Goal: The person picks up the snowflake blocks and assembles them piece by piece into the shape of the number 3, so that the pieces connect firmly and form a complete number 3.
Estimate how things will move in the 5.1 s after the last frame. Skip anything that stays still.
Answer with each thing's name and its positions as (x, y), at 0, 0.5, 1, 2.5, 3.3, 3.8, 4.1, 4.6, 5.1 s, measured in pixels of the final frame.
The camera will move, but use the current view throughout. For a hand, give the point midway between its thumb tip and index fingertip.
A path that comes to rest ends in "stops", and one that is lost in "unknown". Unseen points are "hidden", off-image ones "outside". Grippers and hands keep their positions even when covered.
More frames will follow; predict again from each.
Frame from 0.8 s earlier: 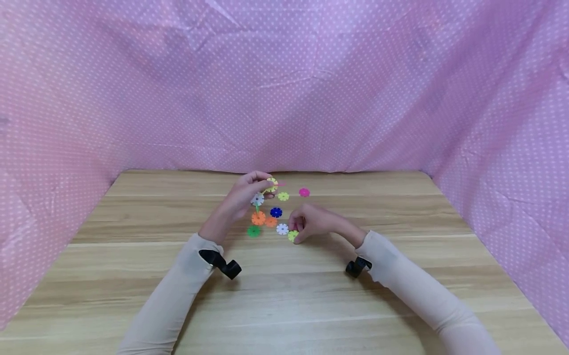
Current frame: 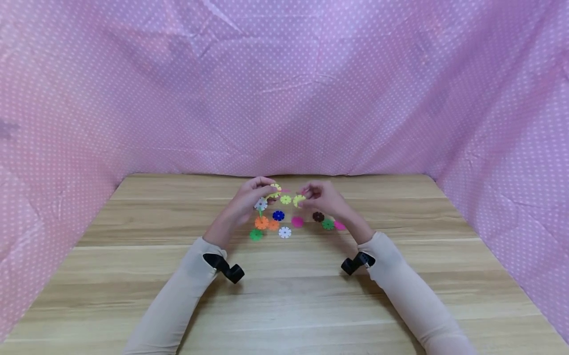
multicolored chain of snowflake blocks: (263, 202) (264, 204) (264, 205) (268, 203) (269, 205) (267, 213) stops
yellow snowflake block: (299, 200) (299, 191) (298, 192) (299, 191) (296, 190) (293, 195) (290, 195) (285, 189) (286, 188)
left hand: (273, 188) (275, 189) (276, 188) (283, 188) (286, 187) (287, 195) (284, 195) (278, 190) (280, 187)
right hand: (297, 202) (296, 189) (295, 191) (299, 190) (296, 189) (292, 192) (292, 199) (294, 213) (294, 223)

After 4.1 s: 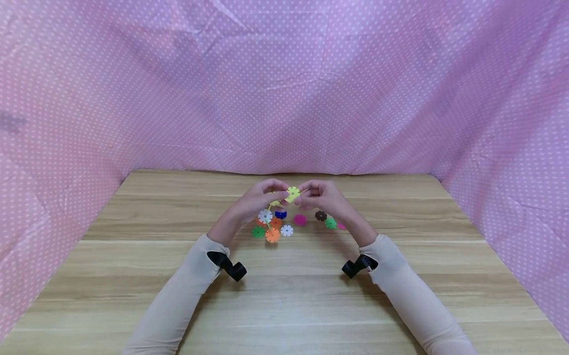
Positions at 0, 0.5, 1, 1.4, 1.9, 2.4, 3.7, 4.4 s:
pink snowflake block: (300, 220) (300, 220) (300, 220) (300, 220) (299, 220) (302, 210) (297, 192) (298, 194)
right hand: (295, 197) (296, 211) (296, 222) (297, 223) (296, 224) (300, 205) (296, 193) (296, 195)

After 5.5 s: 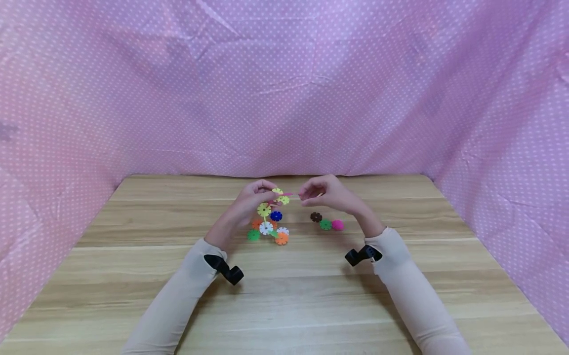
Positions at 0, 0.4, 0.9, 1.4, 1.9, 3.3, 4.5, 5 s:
pink snowflake block: (338, 225) (338, 225) (337, 225) (336, 225) (335, 225) (299, 189) (295, 193) (295, 195)
right hand: (299, 201) (319, 212) (335, 225) (334, 226) (333, 228) (299, 187) (295, 191) (294, 191)

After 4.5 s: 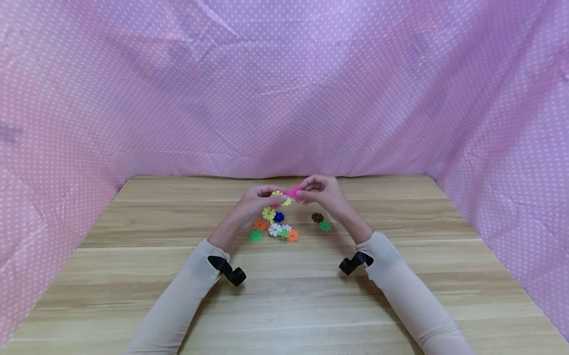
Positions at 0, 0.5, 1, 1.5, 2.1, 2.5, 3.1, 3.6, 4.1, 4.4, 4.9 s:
yellow snowflake block: (276, 195) (276, 195) (275, 193) (276, 193) (276, 193) (273, 202) (270, 205) stops
pink snowflake block: (297, 193) (296, 195) (297, 194) (297, 194) (294, 194) (290, 198) (287, 191) stops
green snowflake block: (325, 227) (325, 227) (325, 227) (325, 227) (325, 227) (325, 227) (325, 227) (325, 227) (323, 225) (325, 224) (313, 206)
right hand: (296, 191) (296, 192) (296, 191) (297, 190) (295, 191) (291, 195) (301, 196) (322, 218) (323, 227) (324, 227) (313, 206)

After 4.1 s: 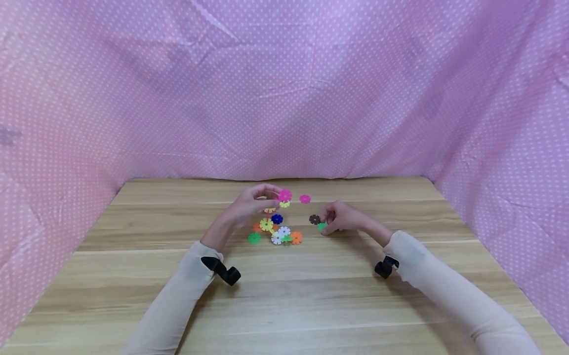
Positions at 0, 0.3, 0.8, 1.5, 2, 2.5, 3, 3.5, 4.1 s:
green snowflake block: (322, 227) (323, 226) (312, 208) (300, 196) (299, 198) (296, 203) stops
right hand: (321, 229) (323, 229) (312, 208) (301, 198) (299, 199) (295, 205) stops

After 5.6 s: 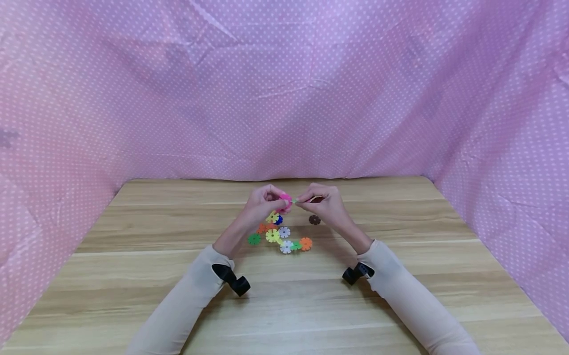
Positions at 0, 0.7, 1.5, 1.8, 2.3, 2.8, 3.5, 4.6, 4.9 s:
brown snowflake block: (315, 219) (315, 219) (315, 219) (315, 219) (315, 219) (313, 218) (313, 220) (301, 201) (300, 202)
right hand: (294, 203) (294, 205) (291, 206) (289, 209) (303, 212) (312, 220) (312, 220) (301, 199) (300, 199)

